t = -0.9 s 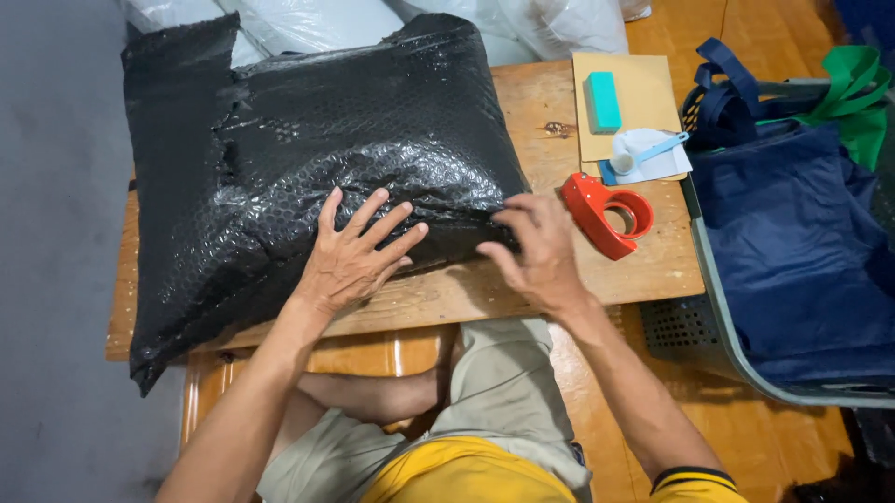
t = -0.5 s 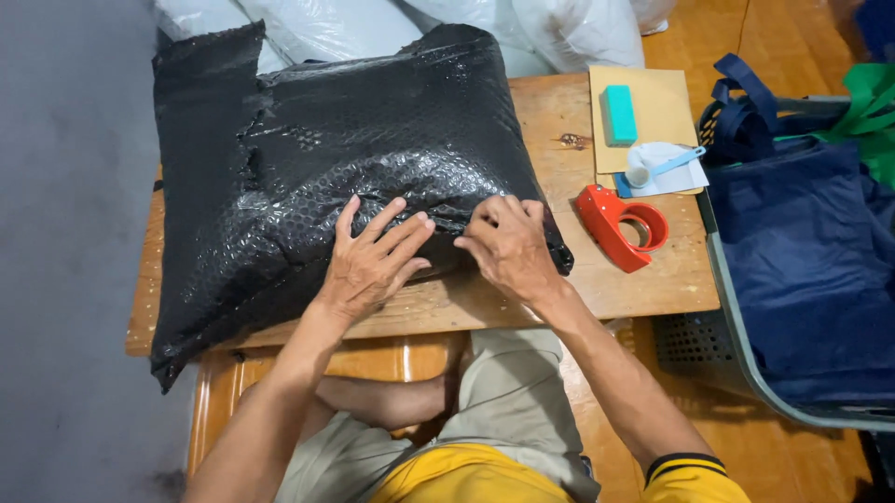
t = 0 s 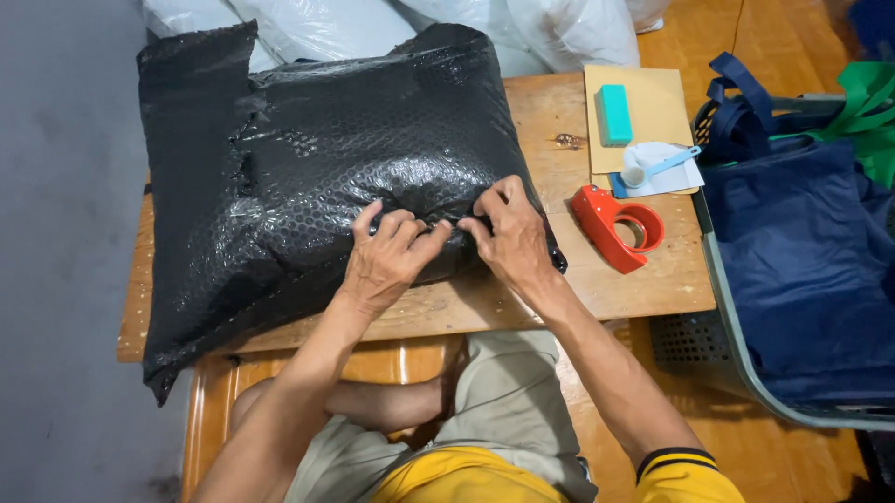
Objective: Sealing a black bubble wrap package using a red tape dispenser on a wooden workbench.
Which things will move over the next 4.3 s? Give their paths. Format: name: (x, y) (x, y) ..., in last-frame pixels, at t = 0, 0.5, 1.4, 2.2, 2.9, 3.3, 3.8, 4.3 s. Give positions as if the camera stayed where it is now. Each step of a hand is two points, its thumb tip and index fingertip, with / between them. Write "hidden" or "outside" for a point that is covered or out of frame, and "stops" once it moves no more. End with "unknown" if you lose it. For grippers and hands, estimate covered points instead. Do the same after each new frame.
left hand: (428, 236)/(443, 227) (451, 252)/(451, 225) (443, 237)/(446, 230) (443, 236)/(475, 233) (443, 237)/(473, 233) (437, 235)/(464, 222) (436, 247)/(421, 236) (424, 238)/(408, 243)
right hand: (462, 220)/(482, 212) (548, 330)/(547, 324) (496, 229)/(524, 233) (658, 337)/(649, 338) (608, 332)/(609, 330) (566, 330)/(570, 325) (458, 251)/(458, 234) (467, 242)/(463, 238)

